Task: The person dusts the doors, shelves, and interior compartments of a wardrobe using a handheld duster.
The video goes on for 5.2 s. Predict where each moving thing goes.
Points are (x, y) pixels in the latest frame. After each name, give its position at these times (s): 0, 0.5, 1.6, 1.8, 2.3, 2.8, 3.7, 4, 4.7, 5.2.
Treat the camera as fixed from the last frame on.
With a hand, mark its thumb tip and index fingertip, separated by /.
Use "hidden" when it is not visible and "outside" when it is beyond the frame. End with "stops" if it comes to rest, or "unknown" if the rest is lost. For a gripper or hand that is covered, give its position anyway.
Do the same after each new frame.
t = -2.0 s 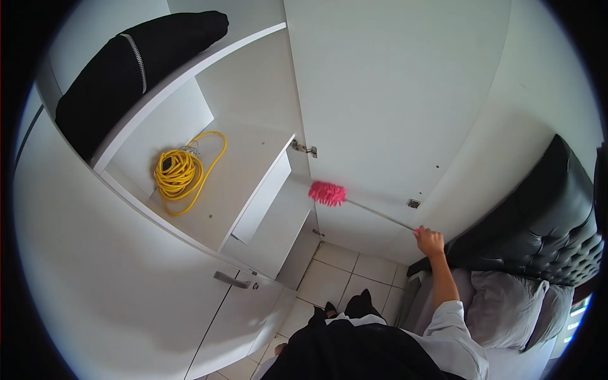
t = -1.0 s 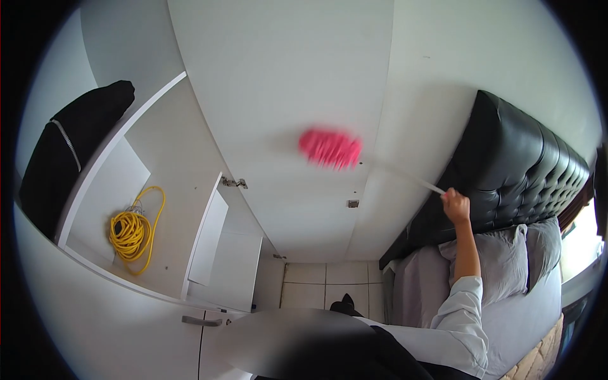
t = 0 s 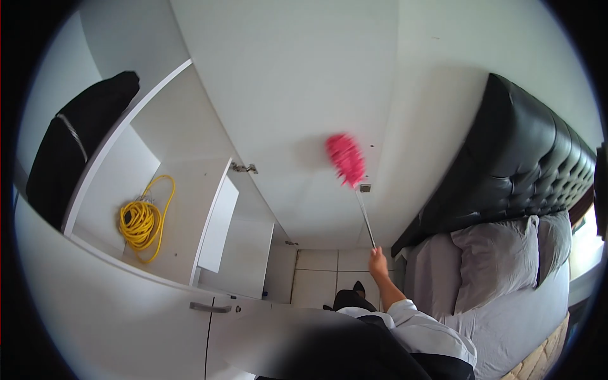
pink duster with metal handle: (357, 190) (374, 92) (152, 48) (161, 41) (136, 59) (138, 60) (162, 39) (164, 34) (141, 54) (120, 72)
black tied fabric bundle: (72, 139) (72, 139) (72, 146) (66, 157) (51, 180) (58, 149) (59, 143) (64, 143) (52, 141) (58, 132)
left hand: (288, 344)/(286, 345) (297, 347)/(295, 349) (91, 112)/(88, 84) (86, 130)/(80, 100) (62, 165)/(54, 137) (76, 116)/(78, 101) (68, 159)/(68, 140) (71, 172)/(75, 149) (50, 153)/(46, 132) (46, 136)/(56, 117)
right hand: (372, 250)/(375, 253) (374, 191)/(373, 199) (251, 101)/(244, 96) (259, 77)/(249, 70) (194, 44)/(191, 47) (199, 42)/(197, 46) (253, 16)/(239, 20) outside (237, 16)/(220, 23) (204, 45)/(177, 47)

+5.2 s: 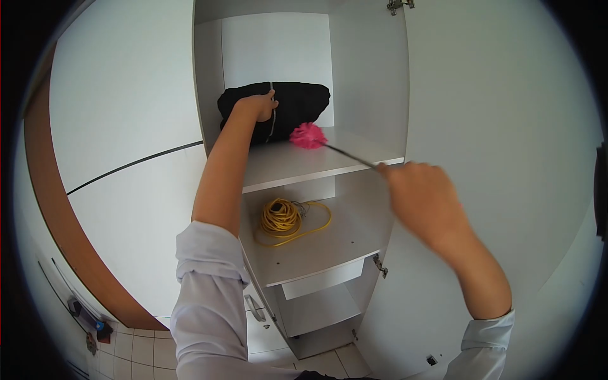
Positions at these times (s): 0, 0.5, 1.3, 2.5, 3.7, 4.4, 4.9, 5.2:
pink duster with metal handle: (334, 149) (304, 153) (348, 171) (356, 131) (415, 24) (338, 82) (252, 62) (289, 51)
black tied fabric bundle: (273, 110) (273, 112) (270, 112) (265, 124) stops
left hand: (259, 109)/(276, 102) (261, 108)/(266, 99) (251, 109)/(272, 105) (269, 155)/(270, 141) (281, 302)/(287, 294) (266, 321)/(271, 313) (268, 324)/(272, 315) (270, 331)/(273, 323)
right hand: (407, 184)/(388, 165) (415, 181)/(392, 163) (456, 244)/(441, 221) (428, 144)/(416, 134) (544, 115)/(514, 75) (408, 87)/(387, 75) (317, 93)/(311, 83) (321, 78)/(316, 72)

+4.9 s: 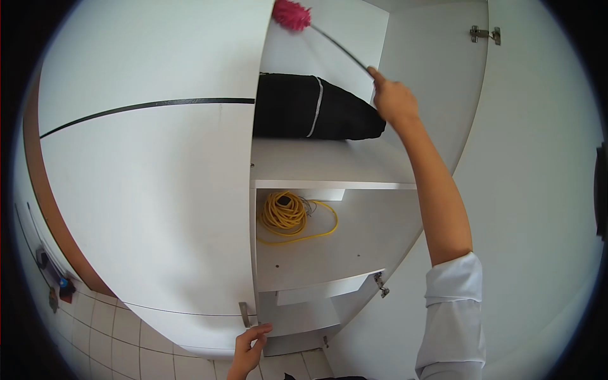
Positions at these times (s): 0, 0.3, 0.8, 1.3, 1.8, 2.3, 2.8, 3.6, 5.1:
pink duster with metal handle: (319, 31) (368, 34) (277, 184) (297, 48) (408, 58) (455, 87) (512, 128) (390, 202) (315, 359)
left hand: (264, 337)/(270, 328) (265, 345)/(269, 336) (278, 351)/(283, 343) (273, 353)/(279, 345) (261, 357)/(266, 348) (281, 348)/(287, 342) (275, 349)/(283, 346) (250, 358)/(258, 356) (273, 370)/(280, 366)
right hand: (384, 91)/(377, 77) (395, 77)/(387, 68) (298, 196)/(282, 171) (343, 90)/(328, 78) (398, 89)/(395, 86) (520, 111)/(512, 101) (546, 280)/(550, 254) (403, 299)/(404, 274) outside

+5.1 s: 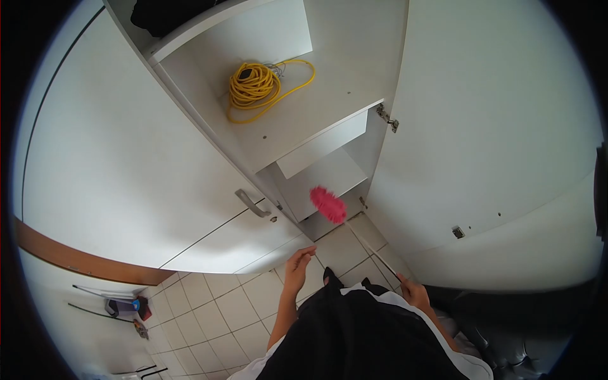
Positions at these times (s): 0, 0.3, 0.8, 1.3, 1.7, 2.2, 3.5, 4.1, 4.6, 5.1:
pink duster with metal handle: (349, 226) (349, 192) (342, 212) (316, 189) (323, 179) (399, 192) outside (417, 31) (355, 55) (332, 112)
left hand: (308, 255)/(313, 248) (325, 271)/(329, 264) (315, 288)/(319, 280) (280, 280)/(285, 273) (275, 272)/(280, 266) (294, 266)/(300, 260) (301, 283)/(306, 276) (305, 277)/(311, 272) (312, 273)/(317, 267) (309, 234)/(314, 222)
right hand: (403, 284)/(400, 272) (388, 270)/(387, 257) (363, 229)/(352, 221) (346, 222)/(338, 216) (351, 217)/(343, 210) (466, 295)/(460, 276) (358, 19)/(365, 23) (463, 168)/(439, 137) (402, 142)/(399, 114) (398, 193)/(387, 164)

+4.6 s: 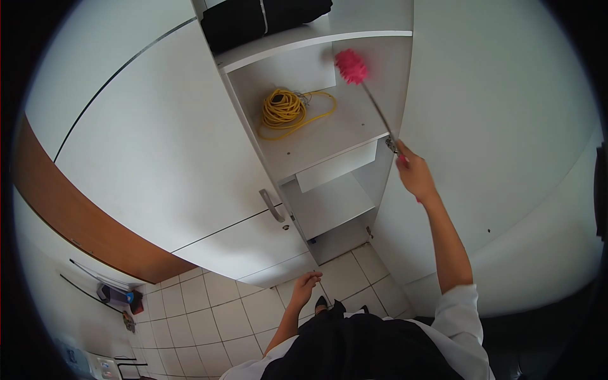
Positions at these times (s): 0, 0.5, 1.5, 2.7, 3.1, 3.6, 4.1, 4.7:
pink duster with metal handle: (367, 91) (346, 136) (323, 160) (549, 96) (421, 212) (421, 259) (416, 284) (439, 203)
coiled yellow cable: (284, 110) (284, 110) (287, 98) (287, 114) stops
left hand: (314, 278)/(320, 274) (317, 234)/(322, 224) (297, 107)/(299, 99) (324, 165)/(322, 149) (268, 261)/(264, 252) (268, 274)/(265, 266) (249, 273)/(251, 266) (252, 280)/(256, 273)
right hand: (400, 162)/(399, 140) (395, 205)/(388, 181) (393, 225)/(384, 204) (545, 230)/(550, 203) (473, 275)/(466, 258) (463, 294)/(459, 282) (447, 316)/(443, 302) (460, 301)/(463, 285)

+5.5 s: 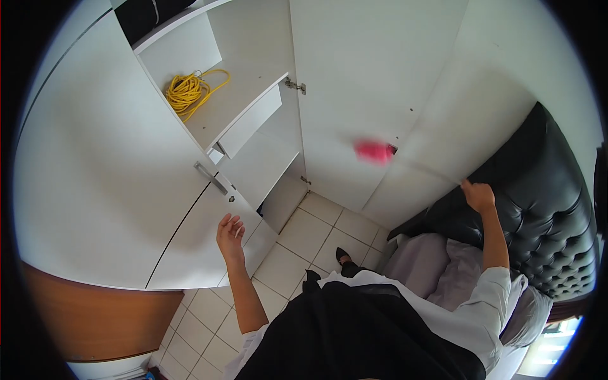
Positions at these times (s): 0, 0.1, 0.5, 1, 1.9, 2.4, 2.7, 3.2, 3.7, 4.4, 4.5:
pink duster with metal handle: (401, 161) (404, 174) (416, 207) (531, 110) (511, 111) (434, 259) (416, 251) (383, 144) outside (120, 221) (98, 242)
white wardrobe door with mirror: (371, 76) (371, 76) (371, 76) (371, 76) (370, 43) (307, 53) (267, 46) (220, 43) (230, 51) stops
white wardrobe door with black stripes: (109, 157) (109, 157) (109, 157) (109, 157) (109, 157) (109, 157) (109, 157) (109, 157) (117, 180) (98, 330) (100, 351)
left hand: (226, 223)/(228, 216) (228, 226)/(230, 218) (219, 233)/(222, 225) (210, 217)/(211, 209) (225, 233)/(226, 225) (219, 208)/(211, 196) (224, 198)/(213, 181) (228, 195)/(217, 178) (240, 206)/(229, 202) (255, 348)/(253, 333) (254, 368)/(248, 353)
right hand: (467, 183)/(470, 179) (465, 189)/(469, 189) (460, 230)/(465, 232) (464, 183)/(458, 194) (412, 123)/(414, 114) (313, 159)/(320, 147) (267, 162)/(273, 146) (212, 140)/(214, 120) (250, 132)/(239, 124) (264, 272)/(252, 273) (256, 291)/(242, 292)

